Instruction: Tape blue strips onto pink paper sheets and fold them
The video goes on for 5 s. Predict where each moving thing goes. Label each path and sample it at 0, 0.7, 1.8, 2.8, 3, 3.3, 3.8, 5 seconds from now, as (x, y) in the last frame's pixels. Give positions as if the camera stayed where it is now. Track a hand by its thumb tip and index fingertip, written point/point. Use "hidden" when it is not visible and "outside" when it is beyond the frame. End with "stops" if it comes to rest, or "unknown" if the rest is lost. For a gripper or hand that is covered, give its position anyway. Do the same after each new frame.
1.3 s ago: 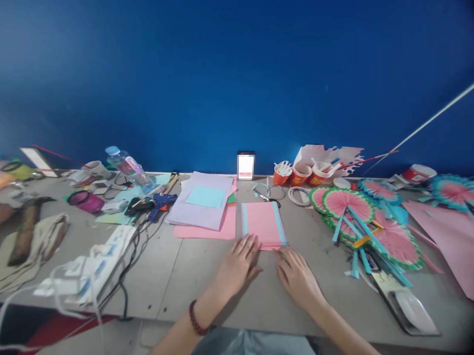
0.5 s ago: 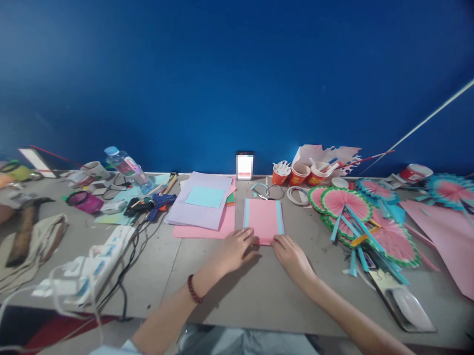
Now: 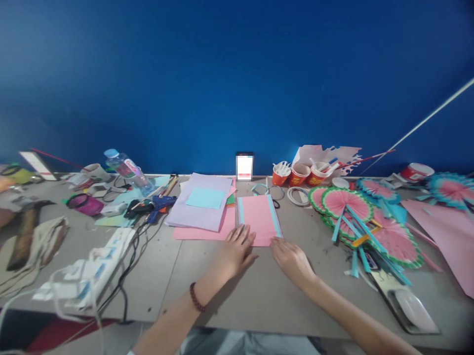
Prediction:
pink paper sheet with blue strips: (258, 219) (258, 221) (263, 223) (263, 252) (267, 259) (265, 258) (257, 250) (258, 249)
left hand: (256, 255)/(256, 234) (263, 272)/(263, 241) (238, 234)/(246, 234) (251, 224)/(246, 213) (256, 225)/(252, 212) (250, 225)/(246, 224) (238, 219)/(237, 214) (239, 217)/(237, 213)
right hand: (277, 248)/(270, 246) (275, 257)/(267, 242) (276, 248)/(274, 252) (256, 216)/(255, 214) (255, 215)/(254, 217) (265, 214)/(265, 216) (270, 214)/(269, 213) (273, 215)/(270, 211)

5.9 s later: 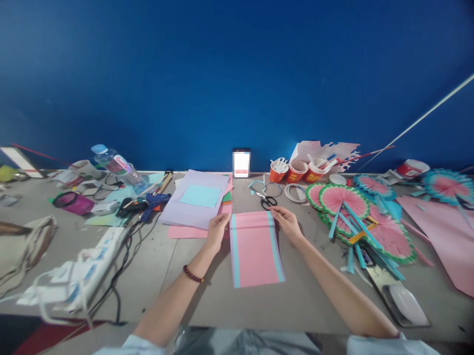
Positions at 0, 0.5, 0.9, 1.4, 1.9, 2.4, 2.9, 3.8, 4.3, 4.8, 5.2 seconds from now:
pink paper sheet with blue strips: (256, 249) (254, 250) (252, 249) (253, 249) (251, 248) (256, 253) (262, 270) (262, 278) (262, 279) (261, 266) (263, 256)
left hand: (231, 214)/(232, 221) (235, 216)/(236, 216) (234, 216)/(235, 215) (234, 217)/(235, 216) (235, 218)/(236, 214) (239, 225)/(240, 224) (253, 238)/(252, 241) (253, 232)/(240, 243) (254, 233)/(241, 244) (249, 232)/(244, 241) (242, 228)/(241, 227)
right hand: (271, 211)/(267, 210) (269, 213)/(266, 212) (269, 213)/(267, 213) (268, 216)/(266, 214) (268, 216)/(265, 213) (266, 218)/(265, 216) (258, 225)/(257, 225) (254, 227)/(252, 231) (252, 230)/(254, 236) (261, 220)/(263, 225) (268, 215)/(269, 219)

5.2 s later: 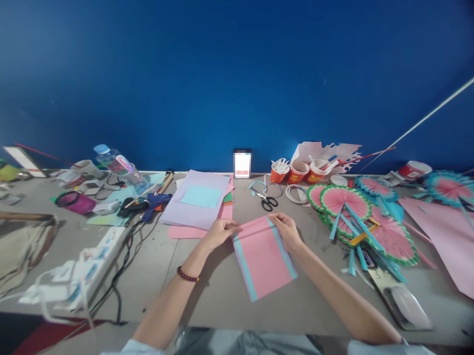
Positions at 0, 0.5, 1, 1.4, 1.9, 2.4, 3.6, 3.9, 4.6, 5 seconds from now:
pink paper sheet with blue strips: (264, 256) (262, 251) (259, 252) (256, 251) (255, 249) (256, 247) (254, 251) (254, 253) (253, 229) (248, 218)
left hand: (243, 229)/(242, 228) (239, 222)/(240, 222) (237, 219)/(238, 221) (235, 217)/(236, 217) (232, 217)/(233, 218) (236, 220)/(236, 213) (235, 220)/(235, 221) (239, 223)/(241, 221) (235, 220)/(236, 214) (246, 226)/(243, 235)
right hand: (269, 215)/(270, 220) (272, 213)/(272, 217) (271, 214)/(272, 217) (270, 215)/(269, 216) (270, 215)/(268, 215) (267, 218)/(265, 214) (266, 218)/(265, 219) (265, 219)/(263, 220) (276, 217)/(271, 216) (245, 254)/(242, 243)

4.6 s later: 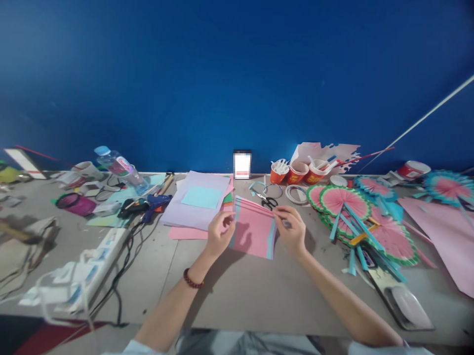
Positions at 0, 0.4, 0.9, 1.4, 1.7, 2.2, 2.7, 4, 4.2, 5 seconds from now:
pink paper sheet with blue strips: (253, 229) (248, 218) (253, 243) (265, 245) (257, 253) (252, 247) (254, 249) (253, 245) stops
left hand: (235, 221)/(236, 214) (246, 226)/(243, 235) (246, 241)/(240, 249) (240, 231)/(237, 238) (237, 221)/(236, 227) (235, 217)/(235, 219) (236, 218)/(235, 222) (233, 216)/(236, 215) stops
right hand: (275, 218)/(271, 216) (245, 254)/(242, 243) (274, 227)/(269, 210) (273, 217)/(271, 223) (266, 215)/(265, 222) (265, 215)/(261, 219) (266, 215)/(262, 220) (269, 213)/(265, 216) (270, 213)/(266, 214) (271, 213)/(268, 218)

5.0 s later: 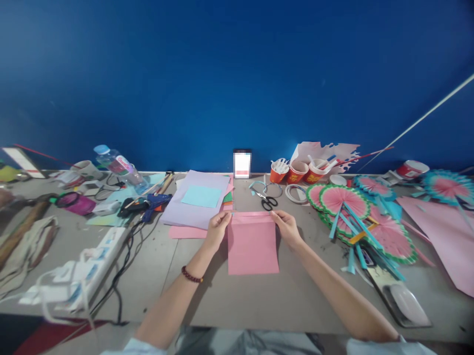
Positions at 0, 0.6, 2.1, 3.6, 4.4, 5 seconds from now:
pink paper sheet with blue strips: (253, 243) (256, 239) (263, 256) (254, 254) (250, 250) (252, 250)
left hand: (232, 214)/(235, 213) (232, 215)/(229, 211) (239, 222)/(240, 221) (236, 224)/(239, 222) (235, 222)/(238, 220) (247, 226)/(250, 224)
right hand: (271, 212)/(269, 217) (275, 210)/(272, 213) (269, 217)/(268, 215) (266, 221)/(266, 222) (264, 220)/(263, 216) (262, 223)/(260, 224)

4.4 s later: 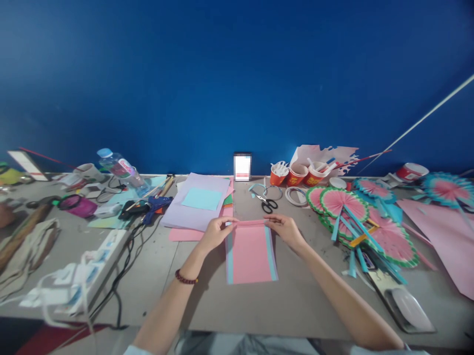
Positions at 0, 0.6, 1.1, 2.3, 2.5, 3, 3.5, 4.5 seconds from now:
pink paper sheet with blue strips: (250, 252) (252, 252) (262, 259) (257, 228) (259, 234) (264, 228) (261, 229) (264, 225)
left hand: (236, 224)/(238, 222) (248, 228)/(250, 226) (253, 230)/(254, 236) (253, 205)/(249, 208) (255, 206)/(250, 211) (249, 209)/(246, 210) (247, 208)/(243, 210) (243, 198)/(243, 203)
right hand: (264, 222)/(263, 219) (262, 225)/(260, 227) (260, 227)/(261, 230) (262, 193)/(259, 200) (261, 196)/(258, 204) (265, 193)/(262, 197) (265, 195)/(263, 196) (267, 195)/(269, 198)

